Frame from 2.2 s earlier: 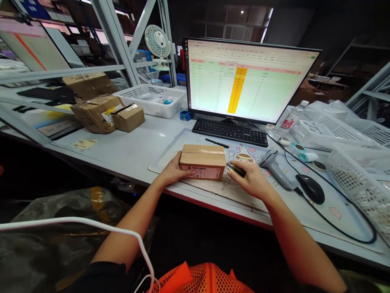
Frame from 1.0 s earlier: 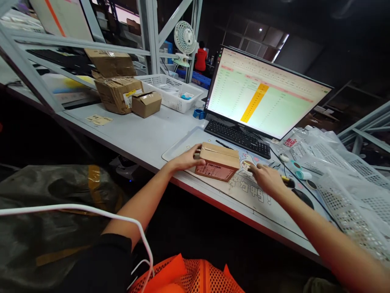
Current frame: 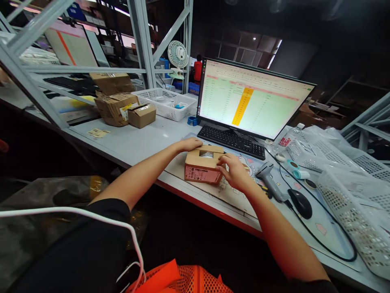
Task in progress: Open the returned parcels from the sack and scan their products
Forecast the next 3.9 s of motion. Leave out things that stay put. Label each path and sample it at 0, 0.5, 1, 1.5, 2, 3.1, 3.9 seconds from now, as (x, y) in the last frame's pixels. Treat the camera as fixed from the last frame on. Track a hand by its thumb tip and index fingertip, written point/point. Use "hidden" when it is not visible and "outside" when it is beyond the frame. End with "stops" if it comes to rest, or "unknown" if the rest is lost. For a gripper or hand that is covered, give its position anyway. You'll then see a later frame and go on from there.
clear bubble wrap: (207, 155) (207, 155) (207, 155) (210, 160) (214, 164) (181, 127) hidden
left hand: (202, 144)/(198, 149) (207, 146)/(210, 143) (207, 166)/(211, 162) (204, 162)/(204, 163) (197, 169)/(203, 159) (171, 123)/(172, 126) (191, 159)/(193, 163)
right hand: (218, 167)/(216, 165) (211, 189)/(209, 177) (209, 190)/(207, 179) (214, 157)/(213, 166) (229, 160)/(223, 167) (238, 156)/(235, 169) (236, 157)/(235, 169)

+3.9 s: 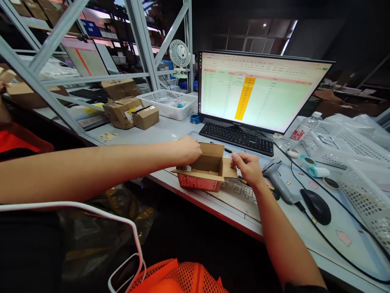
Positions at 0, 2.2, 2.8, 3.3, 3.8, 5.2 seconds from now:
round white tin with blue label: hidden hidden hidden hidden (183, 145) (202, 152)
clear bubble wrap: hidden hidden hidden hidden (185, 143) (194, 163)

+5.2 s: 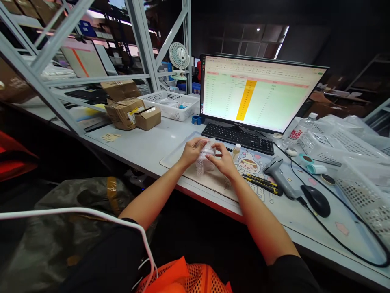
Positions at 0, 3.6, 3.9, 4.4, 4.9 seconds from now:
round white tin with blue label: (207, 151) (206, 162) (204, 163) (227, 153) (219, 173)
round white Beauty tin: hidden (203, 171) (203, 166) (201, 159) (198, 163)
left hand: (207, 140)/(209, 142) (209, 174)/(206, 155) (202, 171)/(206, 155) (206, 166)/(196, 147) (220, 170)/(214, 161)
right hand: (206, 154)/(210, 148) (277, 210)/(276, 207) (195, 169)/(200, 151) (237, 143)/(225, 145) (230, 154)/(234, 162)

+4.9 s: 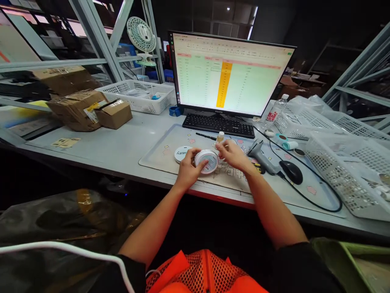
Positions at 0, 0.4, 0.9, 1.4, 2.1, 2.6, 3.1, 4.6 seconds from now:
round white tin with blue label: (207, 162) (211, 162) (211, 163) (181, 144) (179, 141) stops
grey barcode scanner: (262, 157) (259, 153) (243, 166) (258, 148) (255, 144) (244, 148) hidden (261, 147)
left hand: (207, 159)/(200, 151) (212, 164)/(207, 152) (211, 165)/(205, 153) (178, 142)/(180, 136) (188, 147)/(182, 133) (222, 135)/(220, 133) (222, 135)/(217, 135) (220, 139)/(215, 137)
right hand: (216, 141)/(220, 149) (257, 158)/(263, 155) (245, 177)/(243, 175) (257, 154)/(262, 148) (255, 151)/(255, 150) (245, 157)/(244, 150) unknown

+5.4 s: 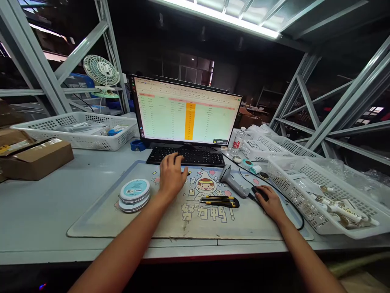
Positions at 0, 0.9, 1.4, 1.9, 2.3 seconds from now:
left hand: (187, 165)/(186, 159) (219, 166)/(218, 160) outside/(249, 257) unknown

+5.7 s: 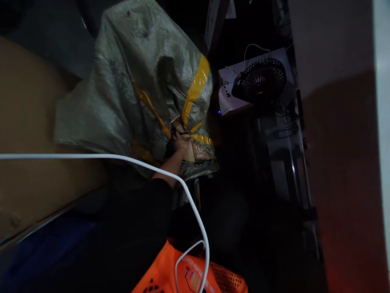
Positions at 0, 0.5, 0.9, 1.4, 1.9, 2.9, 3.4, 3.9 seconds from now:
larger taped cardboard box with shipping label: (194, 151) (228, 177) (311, 239) hidden outside outside outside outside

